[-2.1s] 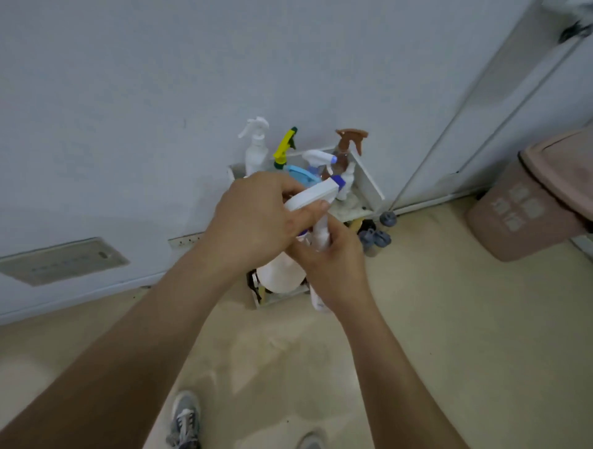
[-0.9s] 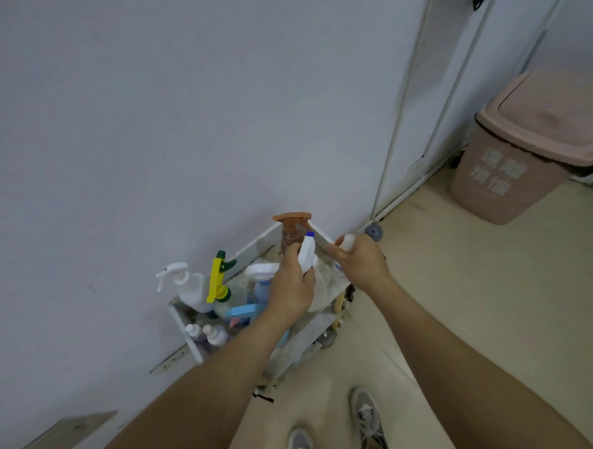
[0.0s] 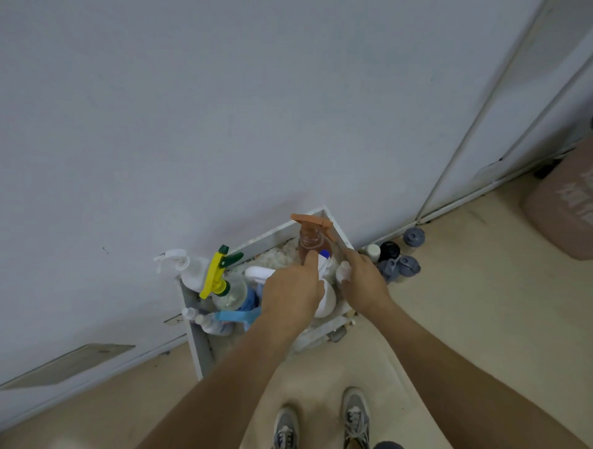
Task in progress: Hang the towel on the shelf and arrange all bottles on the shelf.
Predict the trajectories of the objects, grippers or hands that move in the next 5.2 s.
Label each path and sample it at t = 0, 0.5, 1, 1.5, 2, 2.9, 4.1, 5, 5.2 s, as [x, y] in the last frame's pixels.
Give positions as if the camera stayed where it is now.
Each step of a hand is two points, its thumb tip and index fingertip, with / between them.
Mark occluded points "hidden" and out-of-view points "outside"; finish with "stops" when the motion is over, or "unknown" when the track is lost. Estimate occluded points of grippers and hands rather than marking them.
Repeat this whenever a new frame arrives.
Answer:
brown spray bottle: [311, 239] [311, 239] [306, 246] [306, 246] [310, 246] [314, 234] [311, 222] stops
clear spray bottle with yellow-green trigger: [229, 289] [229, 281] [229, 273] [236, 269] [243, 225] [288, 240] [278, 243] stops
all-white spray bottle: [193, 272] [193, 272] [193, 272] [193, 272] [193, 272] [193, 272] [202, 275] [250, 244] [249, 245]
left hand: [318, 273]/[314, 251] [257, 257]/[264, 243] [222, 265]/[214, 262] [227, 252]/[217, 251] [228, 204]/[213, 206] [287, 209]/[279, 208] [183, 264]/[190, 255] [238, 225]/[235, 233] [239, 226]/[242, 239]
right hand: [347, 278]/[341, 253] [326, 240]/[323, 216] [305, 233]/[304, 205] [313, 224]/[299, 229] [293, 220]/[301, 216] [303, 203]/[309, 213] [269, 218]/[253, 183] [266, 206]/[278, 220] [266, 222]/[275, 226]

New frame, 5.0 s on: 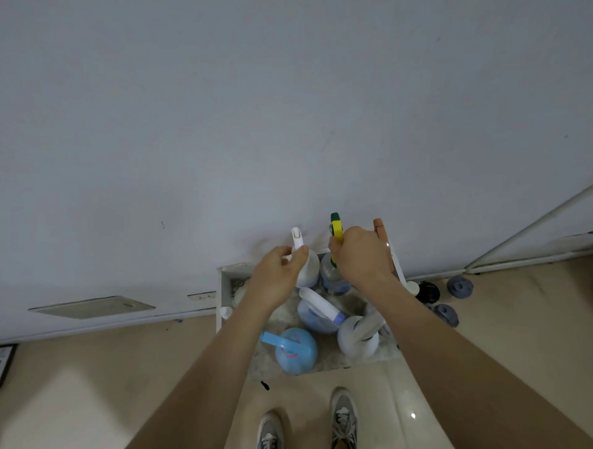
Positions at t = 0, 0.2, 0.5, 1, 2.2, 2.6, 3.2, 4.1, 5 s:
white spray bottle with dark blue nozzle: [359, 335] [359, 335] [359, 335] [353, 337] [264, 282] [262, 283] [268, 276] stops
lavender spray bottle with white trigger: [319, 312] [319, 312] [324, 315] [311, 305] [239, 289] [240, 288] [235, 286] stops
blue spray bottle with pink collar: [295, 350] [295, 350] [295, 350] [295, 350] [295, 350] [295, 350] [295, 350] [270, 326] [240, 333]
small white bottle: [244, 331] [244, 331] [244, 331] [244, 331] [244, 331] [244, 331] [248, 342] [253, 363] [305, 344]
left hand: [304, 246]/[295, 249] [304, 247]/[301, 259] [305, 293]/[323, 280] [285, 306]/[298, 300] [230, 271]/[217, 275] [234, 268]/[223, 267] [267, 300]/[268, 306] [253, 371]/[251, 352] [308, 345]/[302, 334]
right hand: [336, 231]/[345, 250] [332, 249]/[339, 255] [355, 289]/[357, 262] [353, 314]/[382, 270] [248, 274]/[250, 237] [250, 263]/[258, 227] [312, 246]/[305, 233] [257, 318]/[253, 315] [306, 368]/[295, 328]

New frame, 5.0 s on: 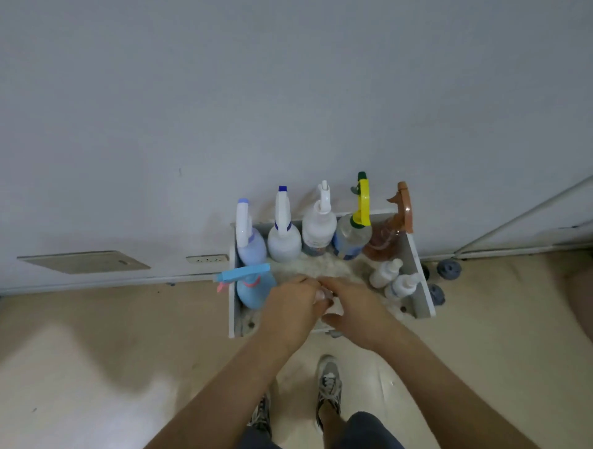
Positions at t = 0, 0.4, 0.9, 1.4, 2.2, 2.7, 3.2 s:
small white bottle with blue label: [401, 287] [408, 285] [407, 260] stops
small white bottle: [323, 295] [361, 277] [369, 275] [375, 268] [371, 264] stops
small slim white-capped bottle: hidden hidden hidden hidden [366, 267] [352, 262] [356, 262]
left hand: [328, 295]/[320, 286] [366, 272]/[350, 263] [374, 273]/[361, 266] [380, 271]/[370, 267] [374, 268]/[365, 255] [357, 261]/[347, 269] [356, 264]/[349, 272]
right hand: [325, 316]/[314, 280] [399, 284]/[414, 253] [417, 268]/[406, 254] [389, 284]/[390, 267] [384, 269]/[391, 245] [392, 272]/[391, 254] [415, 270]/[406, 258]

